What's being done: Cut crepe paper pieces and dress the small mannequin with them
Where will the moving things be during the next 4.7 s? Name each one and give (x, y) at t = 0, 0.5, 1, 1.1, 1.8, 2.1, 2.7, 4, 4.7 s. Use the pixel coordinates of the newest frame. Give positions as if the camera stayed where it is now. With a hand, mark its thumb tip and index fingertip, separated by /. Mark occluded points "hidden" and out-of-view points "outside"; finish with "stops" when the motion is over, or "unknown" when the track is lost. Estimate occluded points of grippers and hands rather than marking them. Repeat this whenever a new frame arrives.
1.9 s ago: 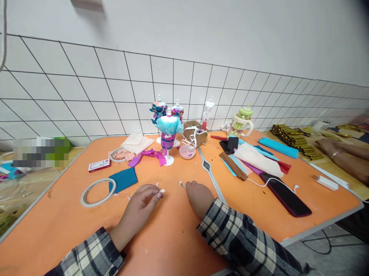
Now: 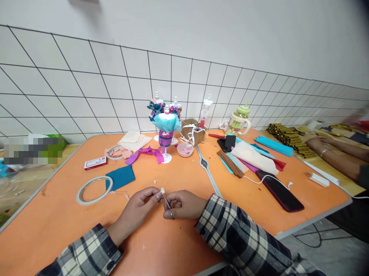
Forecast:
small metal scissors: (168, 205) (169, 206) (169, 206) (170, 205) (171, 206) (171, 206) (172, 206) (174, 188) (179, 186)
left hand: (162, 194)/(162, 202) (161, 193)/(161, 200) (162, 194)/(162, 201) (162, 195)/(162, 201) (162, 196)/(162, 203) (162, 196)/(161, 204) (162, 196)/(161, 204) (159, 190)/(163, 198) (154, 188)/(165, 196)
right hand: (162, 221)/(168, 214) (162, 221)/(168, 214) (163, 221)/(169, 214) (163, 221)/(169, 215) (164, 222)/(169, 215) (164, 222)/(169, 216) (166, 219)/(169, 215) (170, 203)/(173, 194) (177, 188)/(177, 182)

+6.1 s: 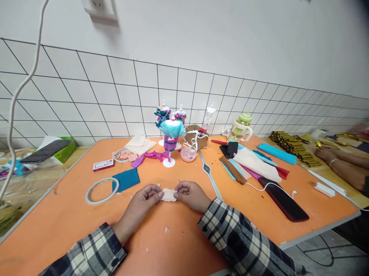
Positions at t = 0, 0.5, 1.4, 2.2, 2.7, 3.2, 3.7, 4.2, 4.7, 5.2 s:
small metal scissors: hidden (181, 183) (181, 183) (181, 183) hidden hidden hidden hidden (182, 190) (184, 184)
small cream crepe paper piece: (169, 195) (165, 204) (167, 199) (169, 188) (172, 174) (165, 178) (153, 169) stops
folded teal crepe paper: (126, 180) (126, 180) (126, 180) (126, 180) (126, 180) (130, 176) (126, 173) (129, 177) (124, 167) (128, 165)
left hand: (165, 192)/(162, 194) (162, 199)/(163, 202) (160, 190)/(161, 185) (169, 158)/(169, 159) (167, 161)/(164, 157) (133, 178)/(128, 167) (125, 180)/(125, 182) (131, 183)/(131, 178) (133, 181)/(129, 168) (142, 155)/(141, 158)
right hand: (173, 197)/(175, 193) (170, 212)/(164, 209) (169, 209)/(167, 205) (171, 201)/(169, 194) (168, 195)/(168, 177) (164, 193)/(165, 183) (153, 186)/(150, 174) (161, 190)/(160, 185) (190, 199)/(184, 197) (190, 192)/(185, 192)

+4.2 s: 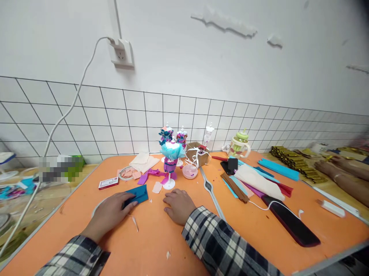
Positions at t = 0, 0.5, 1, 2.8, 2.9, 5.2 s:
small metal scissors: hidden (185, 209) (187, 202) hidden hidden (192, 192)
folded teal crepe paper: (136, 195) (133, 185) (143, 187) stops
long magenta crepe paper strip: (151, 174) (151, 174) (151, 174) (138, 199) (138, 200) (132, 255)
left hand: (135, 201)/(135, 196) (137, 200)/(134, 185) (146, 173)/(145, 176) (127, 192)/(129, 192) (127, 194)/(126, 196) (160, 209)/(163, 198)
right hand: (164, 209)/(163, 203) (193, 219)/(186, 217) (193, 212)/(187, 211) (173, 186)/(177, 180) (168, 182)/(174, 177) (180, 227)/(179, 215)

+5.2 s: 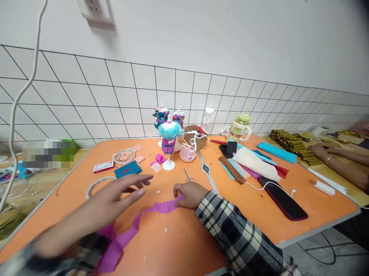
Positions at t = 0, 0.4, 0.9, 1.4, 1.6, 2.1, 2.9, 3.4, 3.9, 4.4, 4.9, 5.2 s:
small metal scissors: (189, 178) (189, 178) (189, 173) (187, 175) (185, 178) (173, 193) (175, 210) (173, 216) (169, 212) stops
long magenta crepe paper strip: (130, 232) (142, 225) (133, 222) (135, 224) (132, 225) (133, 234) (130, 228) (132, 230) (132, 235) stops
left hand: (154, 193)/(157, 181) (169, 201)/(161, 210) (163, 195)/(155, 205) (160, 192)/(156, 199) (160, 190)/(154, 198) (166, 203)/(164, 210) (157, 195)/(159, 195) (161, 209)/(166, 192) (163, 207)/(167, 189) (161, 206)/(162, 207) (161, 208)/(162, 207) (163, 210)/(159, 214)
right hand: (176, 207)/(176, 196) (184, 194)/(181, 185) (191, 180)/(191, 180) (193, 178)/(190, 176) (186, 183)/(185, 177) (170, 204)/(173, 198) (173, 222)/(171, 229) (166, 229)/(164, 230) (164, 227)/(165, 229) (169, 224)/(162, 231) (171, 225)/(161, 233) (170, 228)/(160, 235)

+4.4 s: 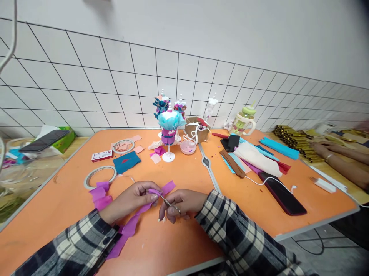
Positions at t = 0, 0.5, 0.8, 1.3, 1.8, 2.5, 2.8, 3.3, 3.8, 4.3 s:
small metal scissors: (169, 204) (169, 205) (167, 205) (167, 207) (168, 209) (169, 215) (169, 216) (165, 217) stops
long magenta crepe paper strip: (130, 225) (129, 227) (130, 226) (130, 228) (130, 230) (129, 232) stops
left hand: (159, 196)/(160, 197) (159, 199)/(160, 197) (161, 201)/(157, 204) (162, 204)/(156, 206) (163, 210)/(155, 210) (164, 218)/(155, 217) (164, 219)/(155, 219) (163, 222)/(153, 220) (164, 226)/(152, 223) (164, 228)/(153, 226)
right hand: (166, 214)/(160, 221) (168, 216)/(158, 223) (168, 218)/(157, 224) (168, 218)/(159, 226) (168, 223)/(161, 229) (167, 227)/(163, 235) (167, 229)/(164, 236) (166, 235)/(163, 235) stops

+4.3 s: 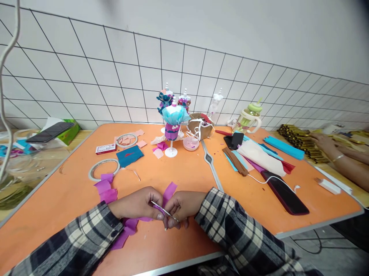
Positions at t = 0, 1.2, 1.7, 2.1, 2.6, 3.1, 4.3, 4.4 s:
small metal scissors: (167, 213) (184, 166) (187, 162) (187, 161) (190, 158) (175, 173) (181, 171) (179, 173)
long magenta crepe paper strip: (131, 225) hidden hidden (107, 151) stops
peach crepe paper strip: (127, 140) (127, 140) (127, 140) (138, 144) (143, 142) (167, 181) stops
right hand: (168, 229)/(164, 229) (182, 171)/(181, 168) (184, 166)/(183, 165) (183, 165)/(183, 164) (185, 162)/(185, 161) (167, 179)/(168, 175) (173, 175)/(173, 172) (171, 178)/(172, 173)

